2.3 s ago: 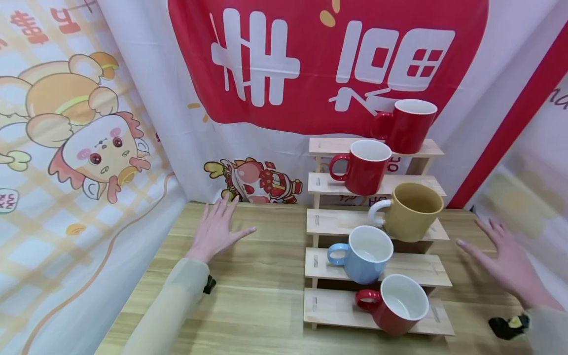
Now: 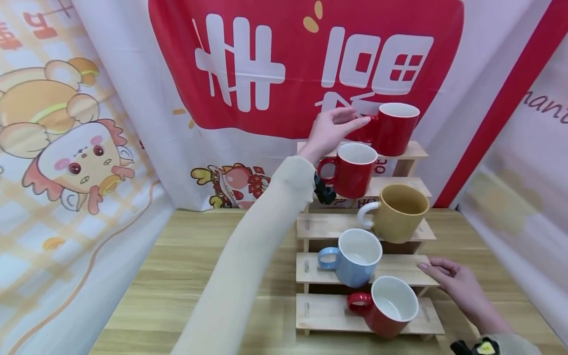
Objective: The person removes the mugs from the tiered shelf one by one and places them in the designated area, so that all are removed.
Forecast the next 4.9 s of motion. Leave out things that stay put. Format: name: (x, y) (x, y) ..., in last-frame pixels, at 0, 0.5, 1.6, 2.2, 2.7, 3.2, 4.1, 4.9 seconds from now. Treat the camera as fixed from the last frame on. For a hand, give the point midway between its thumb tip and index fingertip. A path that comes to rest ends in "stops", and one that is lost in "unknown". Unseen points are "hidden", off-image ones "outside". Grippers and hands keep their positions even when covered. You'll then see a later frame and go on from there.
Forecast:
red mug with white interior: (395, 128) (394, 129) (354, 125) (353, 125) (346, 125) (295, 119) (260, 177) (264, 213)
left hand: (357, 115) (359, 123) (320, 122) (326, 118) (321, 120) (269, 115) (240, 177) (250, 216)

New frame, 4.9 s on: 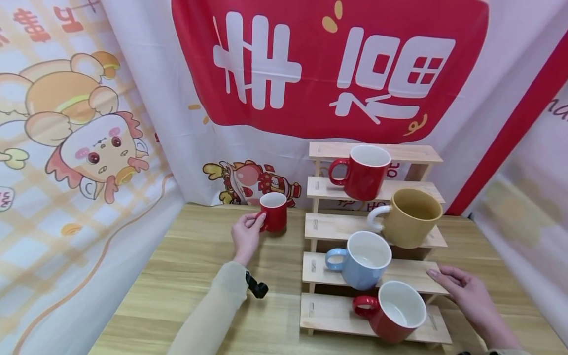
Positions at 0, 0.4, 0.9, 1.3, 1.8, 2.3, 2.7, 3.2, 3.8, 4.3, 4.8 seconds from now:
red mug with white interior: (366, 173) (366, 173) (366, 173) (366, 173) (366, 173) (366, 173) (366, 173) (366, 172) (366, 172) (365, 171) (337, 170)
left hand: (259, 214) (262, 217) (265, 223) (268, 227) (265, 195) (305, 165) (332, 160) (340, 162) (339, 161) (338, 162) (310, 162)

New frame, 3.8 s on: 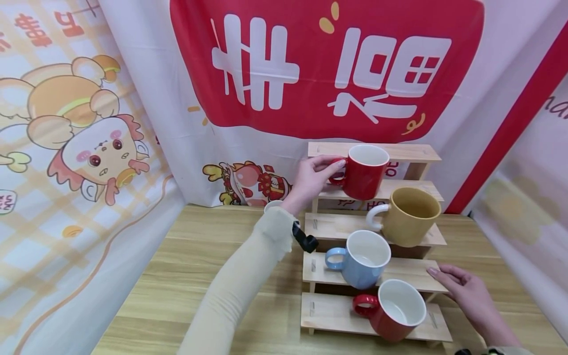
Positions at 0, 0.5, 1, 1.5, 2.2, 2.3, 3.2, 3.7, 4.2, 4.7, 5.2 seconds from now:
red mug with white interior: (365, 172) (364, 171) (336, 170) (293, 171) (249, 178) (246, 181) (247, 208) (249, 211) stops
left hand: (338, 161) (337, 161) (309, 162) (267, 167) (226, 181) (224, 184) (233, 211) (235, 213) (234, 216) (234, 218) (229, 196)

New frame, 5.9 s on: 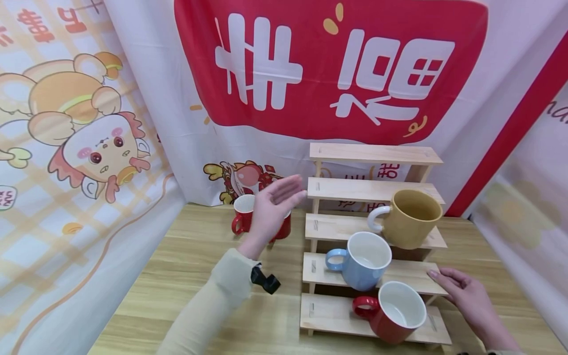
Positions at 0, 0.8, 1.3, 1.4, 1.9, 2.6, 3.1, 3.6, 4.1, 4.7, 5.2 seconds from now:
mustard yellow mug with white handle: (413, 219) (413, 219) (413, 219) (412, 219) (413, 218) (412, 219) (405, 208) (376, 187) (311, 181) (248, 191) (208, 206)
left hand: (297, 185) (365, 207) (378, 212) (379, 213) (380, 212) (380, 210) (371, 200) (340, 183) (280, 182) (220, 196) (185, 214)

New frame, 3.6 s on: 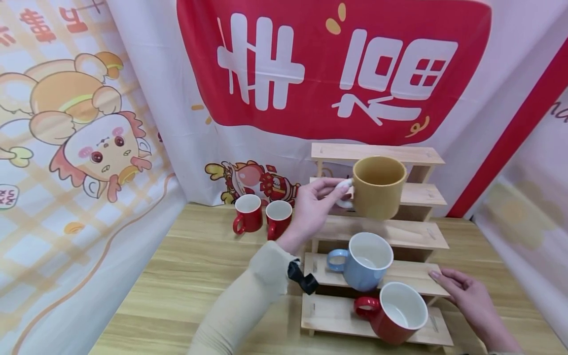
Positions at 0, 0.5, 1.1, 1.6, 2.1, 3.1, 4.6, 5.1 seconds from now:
mustard yellow mug with white handle: (378, 187) (312, 181) (250, 191) (209, 206) (205, 217) (214, 211) hidden (214, 210)
left hand: (342, 184) (282, 183) (221, 196) (186, 214) (187, 225) (200, 217) (233, 183) (286, 209)

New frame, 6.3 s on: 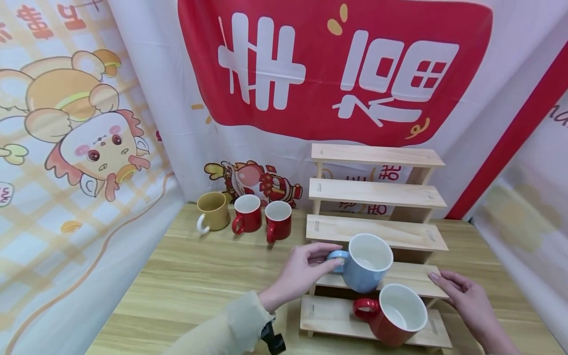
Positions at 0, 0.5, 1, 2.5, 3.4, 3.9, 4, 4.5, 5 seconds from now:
light blue mug: (367, 263) (367, 263) (367, 263) (307, 238) (234, 221) (205, 232) (202, 236) (188, 249) (183, 247)
left hand: (337, 254) (338, 252) (337, 253) (275, 238) (205, 231) (182, 243) (179, 247) (168, 258) (164, 258)

